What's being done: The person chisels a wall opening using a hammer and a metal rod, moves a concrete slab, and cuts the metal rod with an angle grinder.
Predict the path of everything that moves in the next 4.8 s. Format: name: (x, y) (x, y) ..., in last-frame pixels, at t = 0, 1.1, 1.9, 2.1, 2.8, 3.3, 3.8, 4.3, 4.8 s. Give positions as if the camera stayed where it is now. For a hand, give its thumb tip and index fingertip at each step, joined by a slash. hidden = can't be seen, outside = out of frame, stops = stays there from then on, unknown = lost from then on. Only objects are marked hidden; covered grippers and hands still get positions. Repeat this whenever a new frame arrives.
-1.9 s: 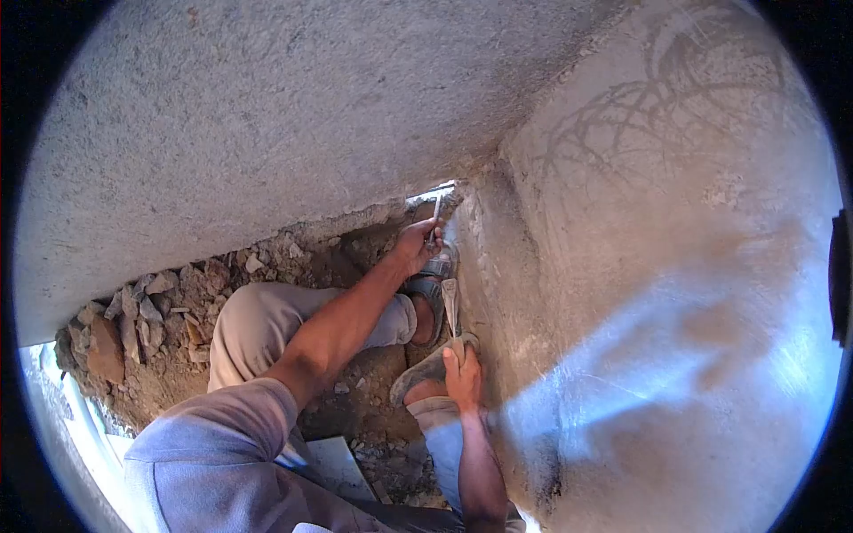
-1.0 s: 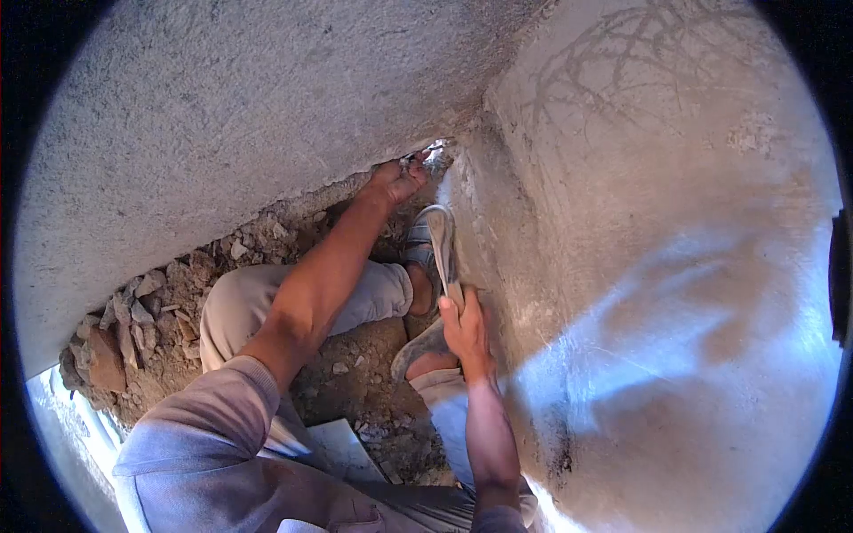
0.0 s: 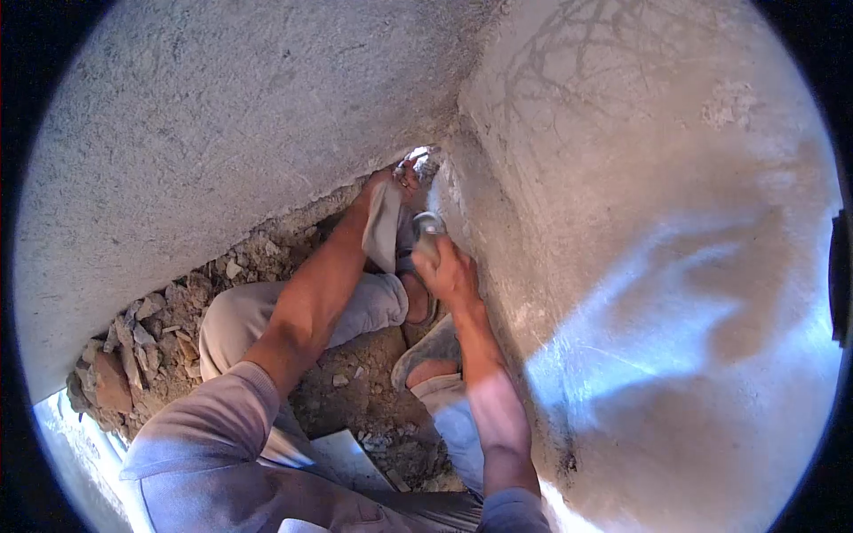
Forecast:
metal rod chisel: (408, 165) (422, 198) (402, 211) (395, 213) (416, 179) (413, 182) (416, 182) (407, 182) (407, 186)
hatchet with wooden handle: (408, 240) (461, 304) (448, 296) (448, 299) (457, 257) (454, 232) (484, 260) (519, 322) (432, 235)
left hand: (397, 163)/(410, 161) (416, 203)/(429, 210) (400, 213)/(413, 220) (392, 213)/(405, 218) (407, 182)/(422, 179) (404, 173)/(410, 174) (404, 180)/(411, 179) (403, 180)/(409, 179) (410, 185)/(413, 182)
right hand: (414, 253)/(434, 242) (452, 327)/(461, 319) (444, 325)/(456, 316) (445, 328)/(458, 317) (453, 291)/(451, 293) (446, 263)/(443, 273) (460, 285)/(456, 283) (461, 299)/(451, 274) (434, 270)/(434, 265)

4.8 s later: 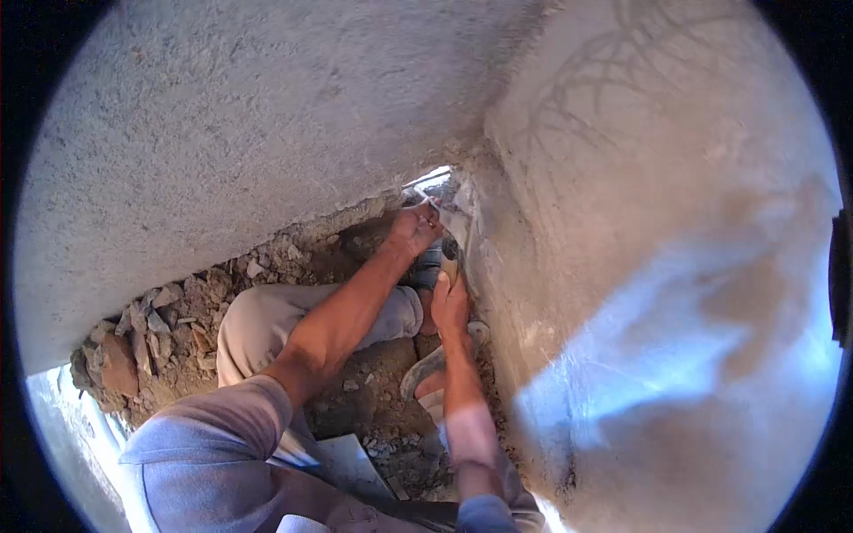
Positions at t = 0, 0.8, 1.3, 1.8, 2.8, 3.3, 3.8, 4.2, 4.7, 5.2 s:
metal rod chisel: (429, 203) (426, 214) (426, 218) (426, 225) (422, 231) (422, 227) (425, 225) stops
hatchet with wooden handle: (450, 251) (516, 298) (494, 316) (486, 316) (485, 351) (506, 345) (496, 349) (499, 348) (524, 377) (450, 280)
left hand: (432, 202)/(435, 199) (420, 213)/(431, 212) (423, 221)/(432, 220) (433, 233)/(441, 236) (413, 219)/(421, 226) (417, 220)/(426, 225) stops
right hand: (451, 284)/(451, 280) (492, 319)/(490, 315) (480, 344)/(471, 342) (471, 344)/(463, 344) (446, 343)/(445, 332) (484, 378)/(469, 338) (463, 353)/(442, 343) (467, 363)/(454, 347) (460, 351)/(451, 339) (435, 304)/(440, 303)

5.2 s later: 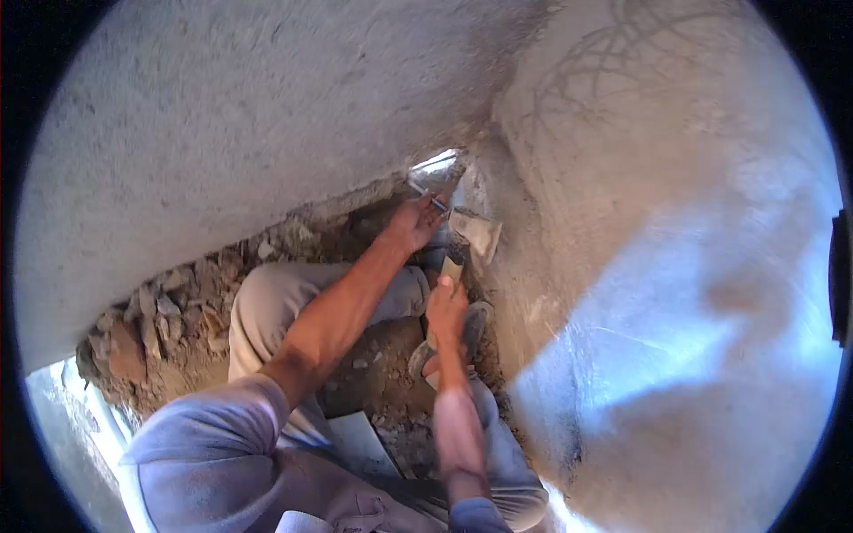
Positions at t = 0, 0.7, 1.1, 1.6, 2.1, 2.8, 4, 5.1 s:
metal rod chisel: (432, 199) (426, 197) (439, 215) (423, 214) (429, 209) (432, 186) (427, 191) (426, 198)
hatchet with wooden handle: (457, 256) (516, 322) (499, 288) (480, 293) (477, 291) (470, 234) (478, 271) (471, 268)
left hand: (427, 196)/(436, 197) (419, 190)/(428, 194) (442, 220)/(450, 225) (428, 215)/(438, 219) (437, 206)/(442, 214) (421, 172)/(428, 174) (416, 184)/(424, 188) (418, 204)/(428, 206)
right hand: (442, 278)/(447, 279) (460, 304)/(456, 295) (482, 310)/(469, 320) (466, 318)/(457, 321) (466, 319)/(455, 325) (460, 268)/(461, 269) (452, 286)/(474, 281) (455, 299)/(472, 297)

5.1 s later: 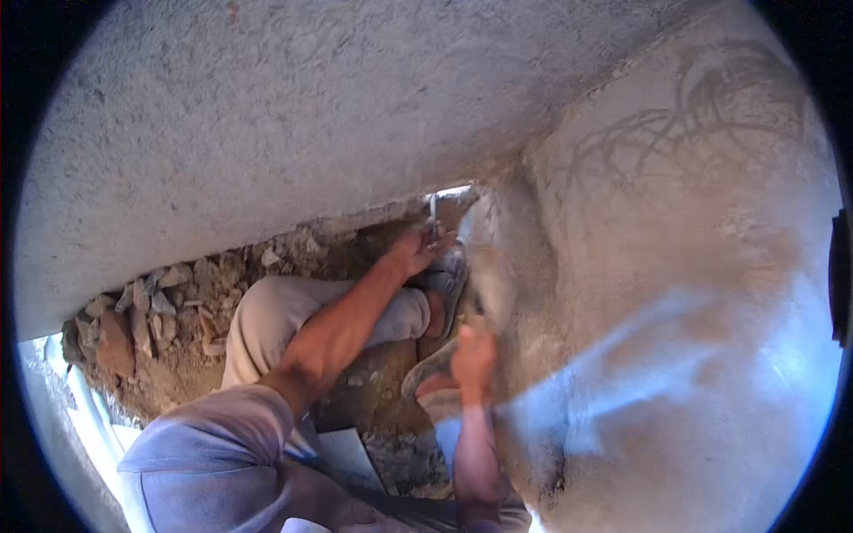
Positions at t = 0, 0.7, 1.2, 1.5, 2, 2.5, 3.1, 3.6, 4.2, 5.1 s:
metal rod chisel: (435, 223) (433, 225) (437, 237) (437, 239) (445, 234) (448, 226) (448, 237) (447, 236) stops
hatchet with wooden handle: (476, 301) (493, 331) (477, 317) (483, 320) (487, 302) (553, 337) (545, 359) (476, 292) (533, 361) (514, 373)
left hand: (426, 227)/(435, 231) (431, 228)/(441, 229) (439, 242)/(447, 244) (437, 240)/(445, 243) (439, 230)/(449, 229) (439, 223)/(448, 221) (443, 232)/(455, 236) (443, 229)/(451, 231) (436, 232)/(444, 232) (436, 225)/(445, 227)
right hand: (458, 330)/(472, 328) (477, 360)/(467, 359) (465, 346)/(458, 348) (469, 351)/(462, 352) (476, 332)/(463, 336) (516, 359)/(496, 335) (509, 387)/(513, 346) (461, 318)/(446, 324) (482, 363)/(480, 347) (486, 365)/(486, 343)

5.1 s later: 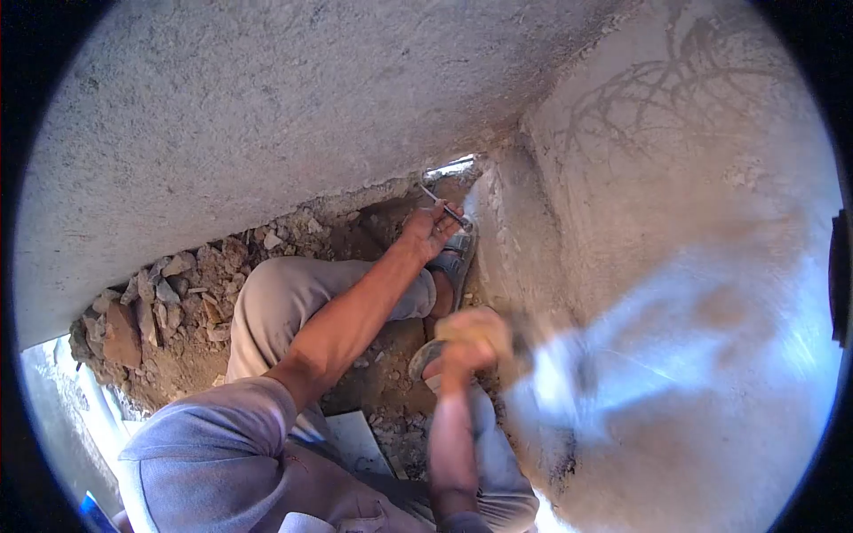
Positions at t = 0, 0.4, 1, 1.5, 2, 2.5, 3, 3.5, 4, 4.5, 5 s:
metal rod chisel: (445, 208) (446, 206) (470, 251) (414, 530) outside outside (334, 521) (341, 531) outside outside hidden
hatchet with wooden handle: (520, 349) (510, 323) (544, 357) outside hidden outside outside hidden hidden hidden hidden
left hand: (438, 200)/(448, 202) (436, 198)/(446, 202) (470, 265)/(478, 268) (406, 511)/(419, 494) outside outside (317, 523)/(334, 519) outside/(345, 531) outside/(328, 530) (199, 523)/(203, 499) (207, 440)/(197, 452)
right hand: (491, 340)/(491, 318) (459, 301)/(464, 294) (509, 380)/(520, 356) outside unknown

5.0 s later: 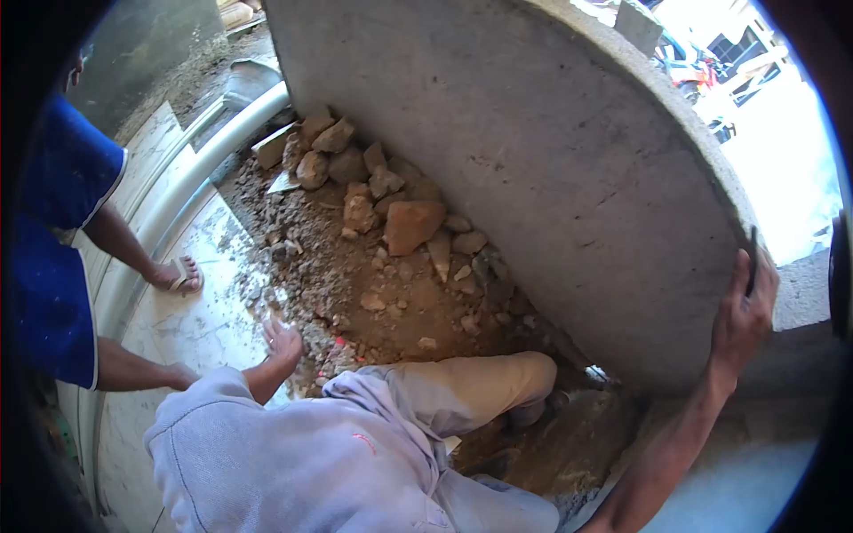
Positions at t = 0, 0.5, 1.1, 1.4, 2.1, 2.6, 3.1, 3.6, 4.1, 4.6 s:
metal rod chisel: (753, 264) (754, 189) (748, 180) hidden hidden hidden hidden hidden hidden hidden
left hand: (297, 325)/(268, 314) (294, 324)/(265, 315) (291, 330)/(258, 325) (293, 331)/(260, 328) (296, 334)/(262, 328) (242, 354)/(245, 372) (84, 382)/(95, 384) unknown
right hand: (747, 256)/(755, 241) (752, 191)/(751, 182) (745, 178)/(745, 176) (743, 185)/(740, 176) (765, 241)/(764, 208) (746, 193)/(746, 193) (742, 169)/(741, 175) unknown

